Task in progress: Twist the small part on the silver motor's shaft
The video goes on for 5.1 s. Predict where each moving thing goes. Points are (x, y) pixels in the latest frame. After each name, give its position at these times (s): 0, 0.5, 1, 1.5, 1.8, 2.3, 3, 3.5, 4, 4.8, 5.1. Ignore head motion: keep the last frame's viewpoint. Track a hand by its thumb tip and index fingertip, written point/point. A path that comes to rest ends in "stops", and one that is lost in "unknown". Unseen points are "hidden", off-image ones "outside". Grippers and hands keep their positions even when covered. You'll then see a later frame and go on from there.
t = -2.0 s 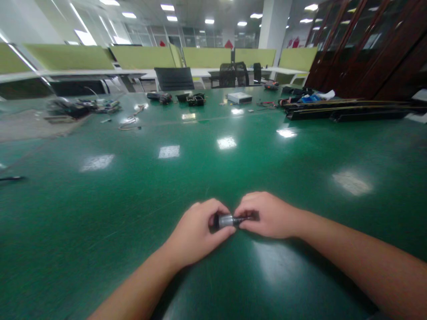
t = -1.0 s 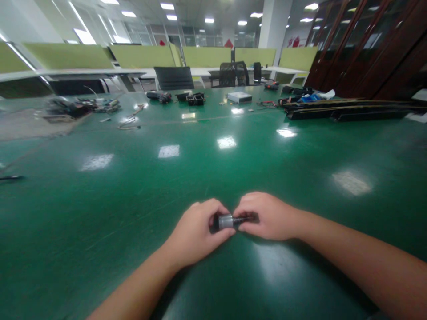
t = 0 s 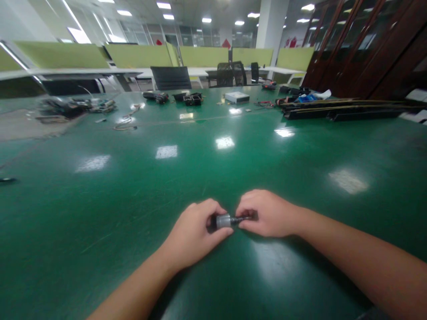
small dark coiled part: (248, 217) (253, 216) (257, 212) (250, 215) (247, 215) (247, 215) (247, 215) (245, 216) (246, 217) (251, 215) (253, 215)
right hand: (242, 226)/(241, 223) (247, 225)/(246, 222) (255, 222)/(252, 220) (244, 226)/(242, 221) (243, 223)/(236, 220) (243, 224)/(237, 221) (241, 225)/(237, 221) (239, 224)/(237, 222) (241, 225)/(239, 221) (245, 225)/(244, 221) (248, 225)/(247, 223)

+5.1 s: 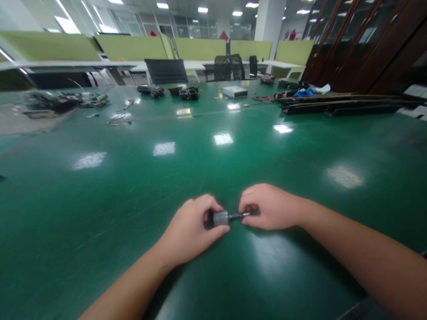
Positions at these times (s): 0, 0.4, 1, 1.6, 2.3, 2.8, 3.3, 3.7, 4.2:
small dark coiled part: (251, 212) (256, 211) (251, 210) (242, 211) (243, 212) (243, 213) (247, 212) (254, 211) (257, 210)
right hand: (246, 222)/(245, 219) (255, 219)/(253, 217) (247, 221)/(245, 218) (236, 220)/(232, 216) (238, 221)/(235, 217) (238, 221)/(236, 218) (242, 221)/(241, 218) (251, 221)/(248, 219) (256, 218)/(252, 217)

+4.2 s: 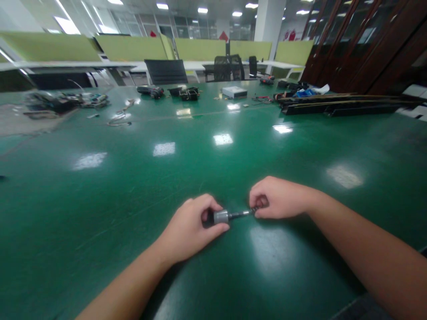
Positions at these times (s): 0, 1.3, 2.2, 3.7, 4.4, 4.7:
small dark coiled part: (259, 207) (245, 209) (247, 209) (258, 203) (245, 209) (247, 207)
right hand: (258, 215)/(254, 214) (240, 217)/(237, 214) (242, 217)/(240, 215) (257, 212)/(255, 209) (240, 218)/(236, 214) (242, 215)/(237, 212)

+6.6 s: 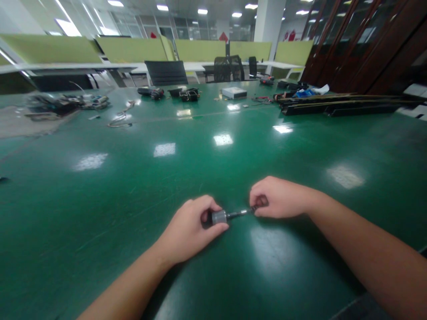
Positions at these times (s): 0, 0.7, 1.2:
small dark coiled part: (258, 206) (252, 205) (243, 207)
right hand: (257, 214)/(254, 213) (246, 216)/(244, 214) (236, 217)/(233, 214)

